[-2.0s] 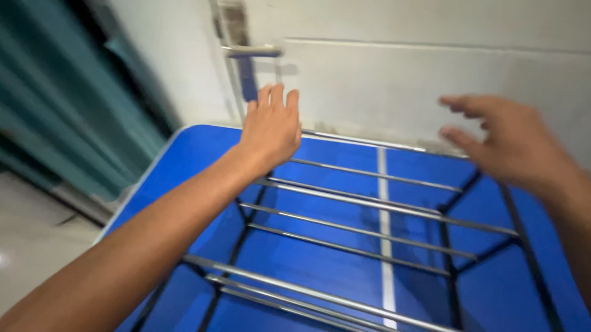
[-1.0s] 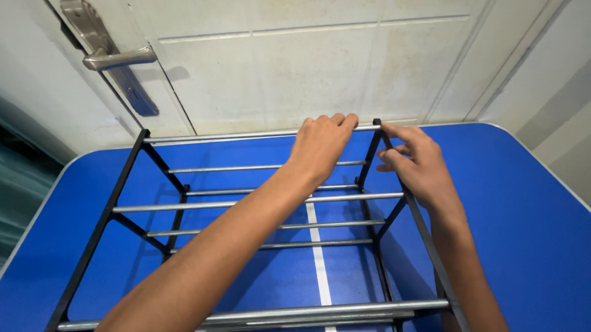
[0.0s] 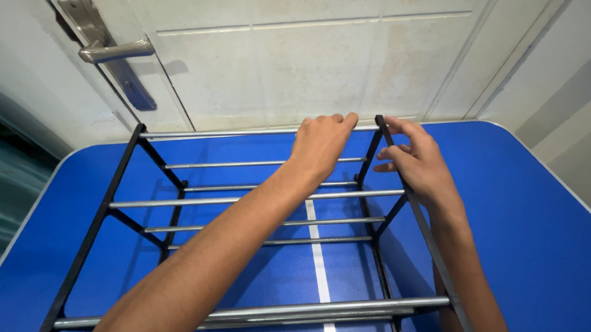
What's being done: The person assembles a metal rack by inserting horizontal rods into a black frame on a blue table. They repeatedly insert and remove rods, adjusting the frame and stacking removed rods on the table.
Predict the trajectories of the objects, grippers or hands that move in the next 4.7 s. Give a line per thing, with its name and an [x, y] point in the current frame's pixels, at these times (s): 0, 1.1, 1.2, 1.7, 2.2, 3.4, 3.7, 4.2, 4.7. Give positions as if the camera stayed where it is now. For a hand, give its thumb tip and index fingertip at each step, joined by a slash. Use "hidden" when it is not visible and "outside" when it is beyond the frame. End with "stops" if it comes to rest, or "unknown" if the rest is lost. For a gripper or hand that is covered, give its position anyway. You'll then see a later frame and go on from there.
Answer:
black-framed metal shoe rack: [262, 231] [263, 232] [262, 232] [261, 233] [256, 235] [279, 238] [272, 237] [272, 237] [277, 230]
silver metal rod: [271, 186] [270, 186] [269, 187] [267, 188] hidden [263, 174] [258, 176] stops
silver metal rod: [275, 243] [275, 242] [274, 243] [274, 243] [269, 245] hidden hidden [273, 213] [269, 210]
left hand: [337, 138]/[345, 125] [332, 137]/[339, 124] [333, 135]/[341, 125] [335, 131]/[339, 126] [349, 145]/[351, 124] [297, 211]/[281, 208] [297, 239]/[286, 207] outside/[265, 326] [232, 328]/[241, 304]
right hand: [387, 150]/[386, 121] [384, 141]/[385, 128] [383, 139]/[381, 127] [376, 148]/[379, 126] [362, 163]/[370, 125] [372, 219]/[342, 197] [397, 231]/[377, 187] outside/[332, 327] [336, 324]/[326, 308]

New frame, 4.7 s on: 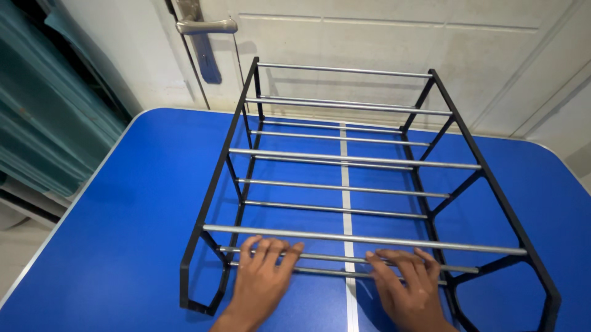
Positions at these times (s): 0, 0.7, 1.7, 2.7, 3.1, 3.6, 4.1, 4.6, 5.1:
black-framed metal shoe rack: [344, 180] [344, 142] [385, 32] [374, 49] [371, 63] [390, 49] [359, 82] [344, 130] [317, 174]
silver metal rod: [332, 127] [325, 125] [354, 180] [349, 180] [347, 186] [392, 201] [473, 234] [500, 224] [486, 225]
silver metal rod: [332, 164] [330, 150] [360, 141] [358, 136] [355, 144] [393, 144] [415, 152] [395, 157] [367, 189]
left hand: [288, 262]/[299, 242] [321, 225]/[324, 204] outside [326, 78]/[331, 38] [301, 80]/[305, 61] [307, 67]/[315, 50] [281, 68]/[282, 45] [252, 115]/[267, 79] [263, 174]/[280, 141]
right hand: [379, 276]/[372, 259] [396, 242]/[378, 222] outside [409, 106]/[423, 76] [376, 151]/[375, 138] [389, 153]/[413, 139] [417, 154]/[450, 128] [410, 153]/[433, 121] [382, 184]/[393, 155]

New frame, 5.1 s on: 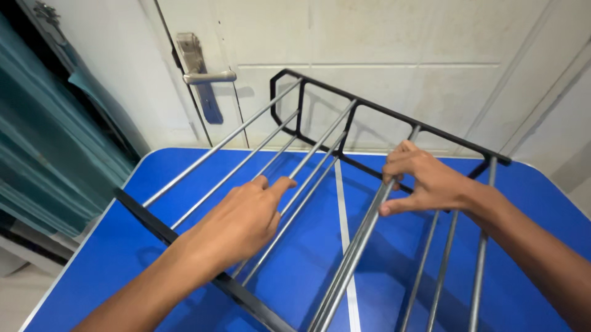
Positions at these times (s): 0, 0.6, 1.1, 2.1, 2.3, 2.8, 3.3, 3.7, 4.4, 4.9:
black-framed metal shoe rack: [323, 207] [321, 219] [371, 230] [383, 220] [392, 229] [389, 221] [379, 210] [378, 209] [379, 209] [360, 216]
silver metal rod: [482, 254] [477, 252] [498, 187] [376, 132] [384, 137] [379, 137] [382, 135] [389, 134] [389, 135] [366, 137]
silver metal rod: [369, 221] [371, 224] [432, 205] [384, 177] [397, 183] [393, 185] [393, 187] [388, 187] [389, 191] [373, 191]
left hand: [274, 207]/[289, 178] [283, 214]/[296, 198] [349, 233]/[357, 227] [369, 231]/[356, 224] [313, 145]/[313, 121] [289, 159]/[283, 131] [289, 159]/[285, 130] [288, 157]/[286, 129] [289, 159]/[286, 127] [262, 159]/[261, 129]
right hand: [384, 217]/[393, 190] [374, 220]/[378, 196] [432, 229]/[407, 198] [439, 188]/[409, 174] [448, 185]/[413, 168] [320, 137]/[310, 123] [297, 138]/[291, 128] [301, 136]/[295, 127] [306, 134]/[299, 127] [283, 135]/[272, 128]

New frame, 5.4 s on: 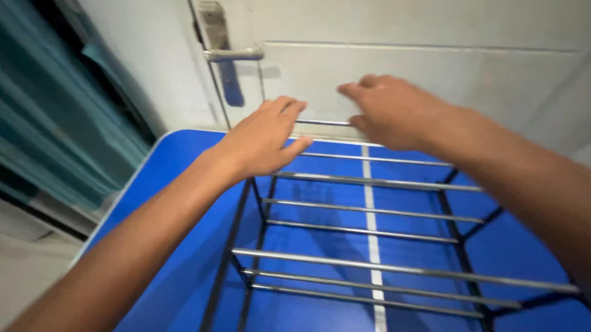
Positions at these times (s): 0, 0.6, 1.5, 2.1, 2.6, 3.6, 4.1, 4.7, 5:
black-framed metal shoe rack: [374, 221] [354, 217] [364, 210] [354, 204] [354, 193] [356, 196] [360, 192] stops
silver metal rod: [342, 124] [356, 120] [356, 123] [351, 128] [348, 125] [342, 127] [343, 119] [357, 114] [384, 100]
silver metal rod: [388, 183] [352, 175] [357, 182] [351, 182] [354, 185] [353, 186] [358, 185] [360, 184] [365, 177]
left hand: [307, 141]/[300, 106] [431, 144]/[438, 130] [436, 133]/[438, 126] [444, 141]/[442, 133] [457, 140]/[453, 131] [462, 136]/[447, 137] [455, 139]/[446, 134] [458, 135]/[453, 126] [465, 133]/[485, 118]
right hand: [356, 122]/[344, 85] [484, 160]/[479, 128] [481, 164]/[477, 133] [478, 160]/[480, 134] [485, 170]/[483, 129] [485, 170]/[483, 128] [487, 170]/[486, 128] [488, 157]/[498, 124] [516, 140]/[513, 128]

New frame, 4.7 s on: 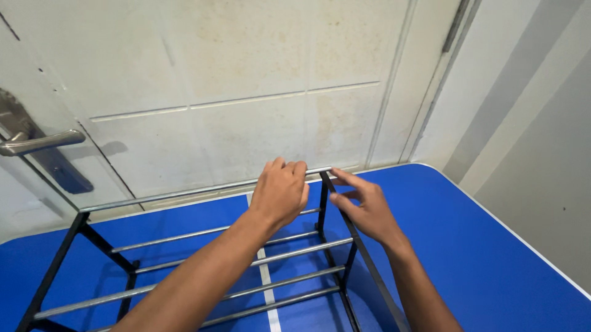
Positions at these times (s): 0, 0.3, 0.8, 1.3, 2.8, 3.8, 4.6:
black-framed metal shoe rack: [212, 277] [208, 281] [208, 281] [208, 281] [208, 281] [208, 281] outside
silver metal rod: [207, 189] [229, 170] [277, 162] [289, 140] [361, 223] [271, 240] [271, 240]
left hand: [305, 184]/[299, 177] [308, 182]/[318, 166] [293, 173]/[314, 156] [308, 166]/[334, 146] [353, 214]/[353, 197] [292, 243]/[283, 222] [46, 305]/[49, 276]
right hand: [334, 197]/[332, 167] [347, 178]/[343, 168] [367, 187]/[367, 174] [351, 192]/[345, 173] [382, 254]/[380, 247] [348, 220]/[346, 204] [109, 283]/[95, 263]

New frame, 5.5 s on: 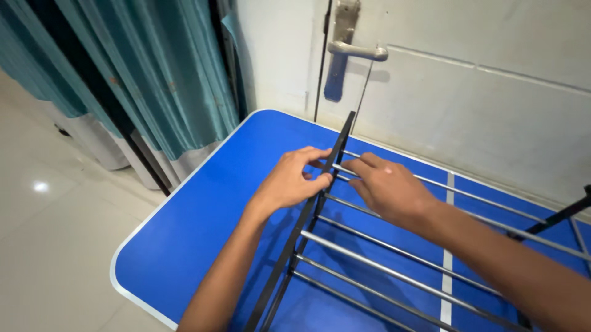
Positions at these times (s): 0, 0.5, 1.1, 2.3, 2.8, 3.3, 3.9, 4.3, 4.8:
black-framed metal shoe rack: [416, 258] [413, 253] [413, 255] [416, 255] [416, 254] [428, 262] [463, 252] [450, 240] [457, 240]
silver metal rod: [462, 213] [455, 209] [454, 207] [459, 205] [458, 206] [489, 214] [469, 188] [464, 185] [466, 184]
left hand: [330, 177]/[331, 151] [328, 177]/[333, 150] [325, 176]/[332, 150] [327, 176]/[335, 149] [327, 175]/[336, 149] [342, 168]/[346, 141] [556, 247]/[571, 215] outside outside/[580, 227]
right hand: [351, 184]/[345, 165] [337, 173]/[341, 159] [339, 174]/[335, 159] [355, 174]/[340, 151] [343, 173]/[340, 153] [372, 180]/[374, 148] outside outside outside

